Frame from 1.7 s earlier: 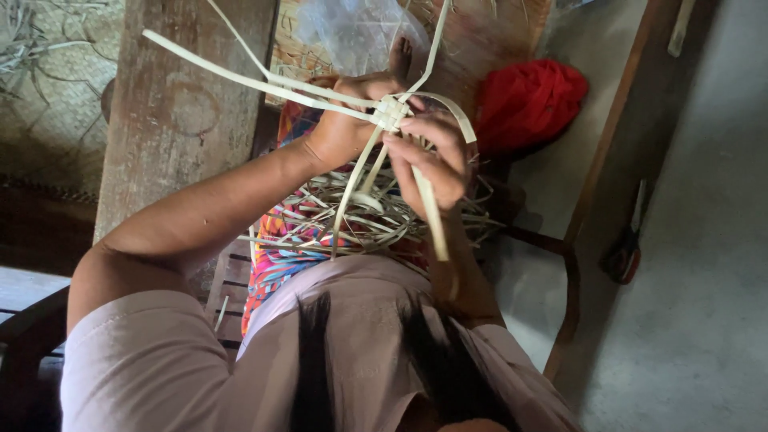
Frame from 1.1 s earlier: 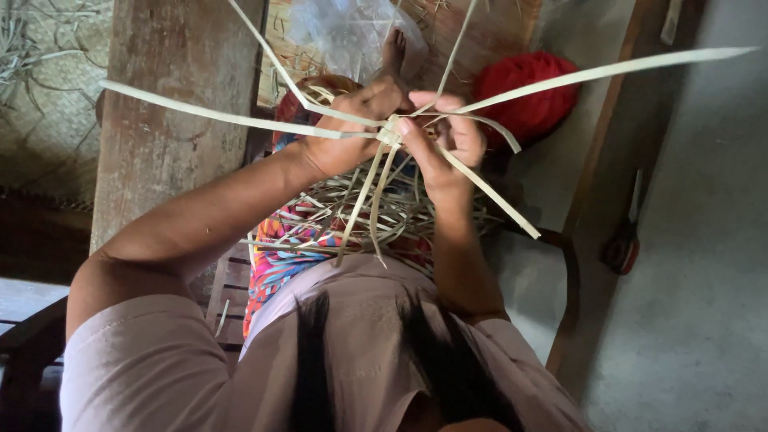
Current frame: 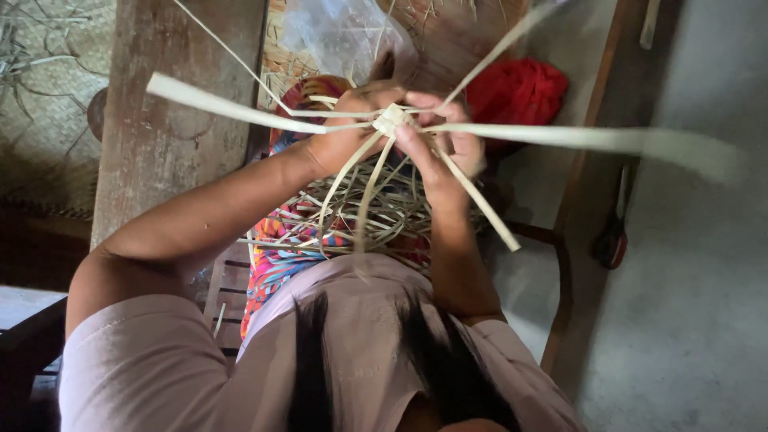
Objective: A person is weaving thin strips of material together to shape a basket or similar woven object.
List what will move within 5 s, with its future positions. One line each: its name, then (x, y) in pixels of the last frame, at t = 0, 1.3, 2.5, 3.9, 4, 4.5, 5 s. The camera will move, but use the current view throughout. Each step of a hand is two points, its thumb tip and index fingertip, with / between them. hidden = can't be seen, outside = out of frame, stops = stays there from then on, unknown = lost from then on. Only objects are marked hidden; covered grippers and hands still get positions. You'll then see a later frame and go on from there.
small woven palm-strip piece with long loose ends: (391, 121) (391, 134) (386, 144) (384, 134) (383, 132) (390, 134) (390, 126)
left hand: (405, 132)/(401, 121) (408, 140)/(394, 130) (415, 152)/(410, 120) (416, 150)/(395, 137) (418, 151)/(397, 135) (409, 147)/(402, 126) (402, 138)/(390, 128)
right hand: (403, 133)/(418, 100) (406, 130)/(412, 116) (380, 135)/(384, 127) (425, 146)/(427, 121) (423, 144)/(415, 126) (387, 154)/(394, 144) (390, 148)/(392, 140)

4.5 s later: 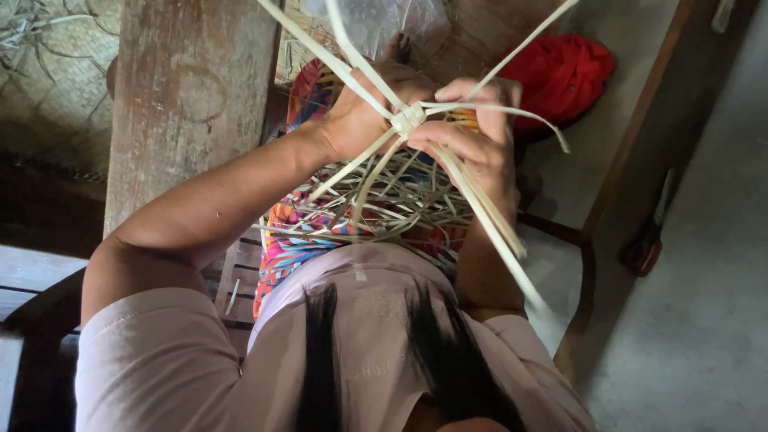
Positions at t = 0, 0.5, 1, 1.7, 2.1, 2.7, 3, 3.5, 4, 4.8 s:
small woven palm-strip piece with long loose ends: (408, 119) (409, 110) (407, 105) (403, 112) (398, 112) (405, 98) (407, 103) (404, 93) (411, 98) (416, 103)
left hand: (428, 133)/(421, 110) (421, 123)/(408, 112) (414, 108)/(403, 105) (433, 110)/(410, 105) (422, 113)/(405, 104) (430, 104)/(416, 82) (445, 136)/(450, 125) (420, 99)/(411, 89) (419, 99)/(413, 88) (450, 110)/(421, 111)
right hand: (404, 141)/(412, 130) (408, 135)/(410, 126) (370, 152)/(369, 137) (382, 131)/(420, 88) (376, 130)/(409, 99) (416, 107)/(435, 94) (363, 134)/(392, 53) (481, 111)/(472, 117) (692, 134)/(641, 137) (395, 152)/(474, 81)

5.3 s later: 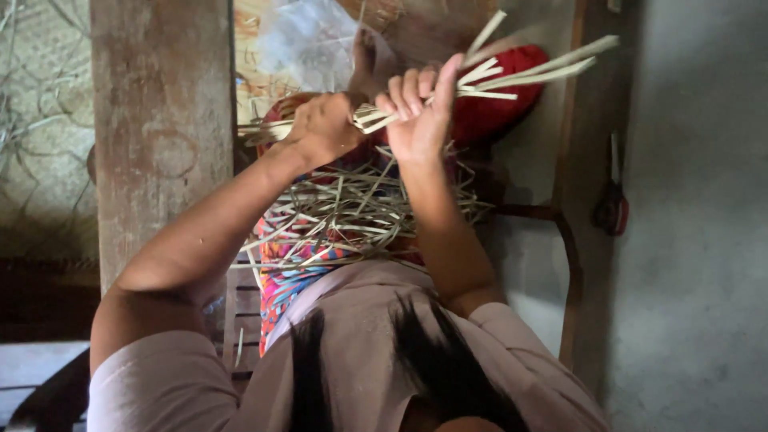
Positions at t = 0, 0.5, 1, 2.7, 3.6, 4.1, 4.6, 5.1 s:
small woven palm-strip piece with long loose ends: (358, 119) (369, 107) (389, 85) (369, 134) hidden hidden (266, 117) (344, 115)
single thin palm strip: hidden hidden hidden hidden (480, 167) (483, 169) (580, 208) (448, 80)
left hand: (357, 126)/(352, 124) (347, 102)/(348, 72) (389, 109)/(393, 77) (360, 89)/(391, 144) unknown
right hand: (465, 66)/(427, 98) (471, 64)/(435, 98) (483, 65)/(442, 94) (408, 74)/(397, 87) (503, 181)/(499, 174) (490, 198)/(491, 193) (599, 218)/(597, 215) (465, 99)/(454, 85)

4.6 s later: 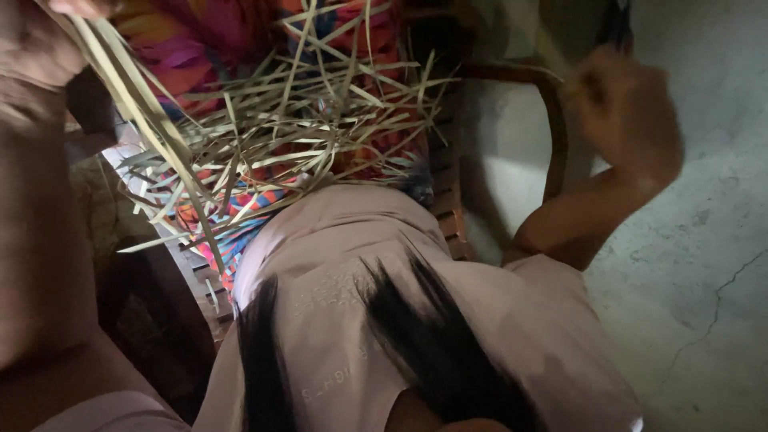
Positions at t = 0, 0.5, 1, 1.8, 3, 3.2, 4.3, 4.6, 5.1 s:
small woven palm-strip piece with long loose ends: (86, 24) outside outside outside outside outside outside outside outside
single thin palm strip: (552, 74) outside outside outside outside outside hidden hidden hidden
left hand: (87, 6)/outside outside outside outside (162, 48)/outside (114, 36)/outside outside outside outside
right hand: (577, 83)/(574, 79) outside outside (271, 110)/(208, 23) (170, 4)/outside outside outside outside outside

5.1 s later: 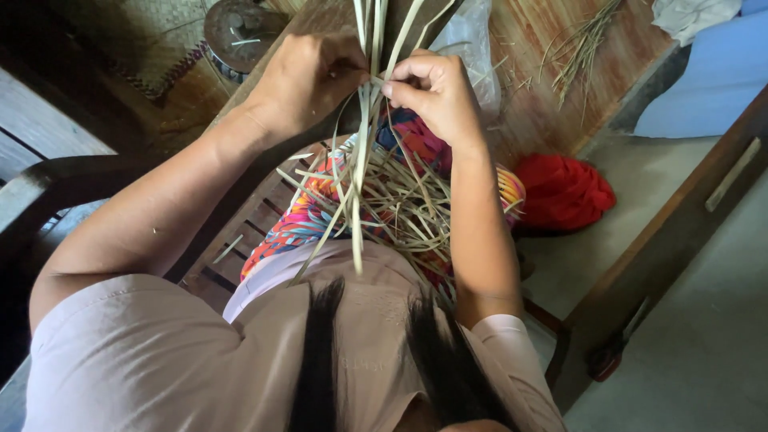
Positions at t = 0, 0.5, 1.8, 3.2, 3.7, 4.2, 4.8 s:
left hand: (354, 84)/(361, 77) (357, 88)/(370, 70) (373, 76)/(369, 60) (373, 65)/(379, 63) (377, 65)/(370, 67) (374, 65)/(375, 70) (376, 57)/(371, 71)
right hand: (388, 93)/(391, 90) (391, 90)/(399, 92) (395, 88)/(395, 72) (389, 80)/(381, 74) (394, 82)/(391, 71) (395, 77)/(383, 70) (389, 83)/(390, 72)

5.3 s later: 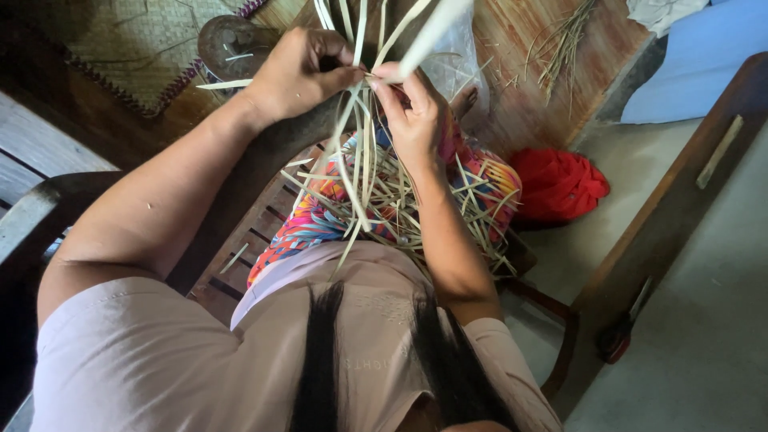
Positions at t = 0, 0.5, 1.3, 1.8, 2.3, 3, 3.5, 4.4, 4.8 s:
left hand: (356, 77)/(351, 81) (361, 85)/(352, 78) (365, 88)/(356, 76) (371, 89)/(365, 79) (369, 86)/(358, 79) (345, 77)/(345, 71) (338, 78)/(345, 72) (362, 80)/(358, 79) (363, 87)/(363, 74)
right hand: (374, 86)/(376, 74) (380, 88)/(380, 71) (387, 88)/(387, 72) (390, 70)/(400, 64) (380, 93)/(377, 79) (366, 93)/(371, 89) (363, 93)/(368, 87) (358, 106)/(374, 89) (358, 101)/(374, 80)

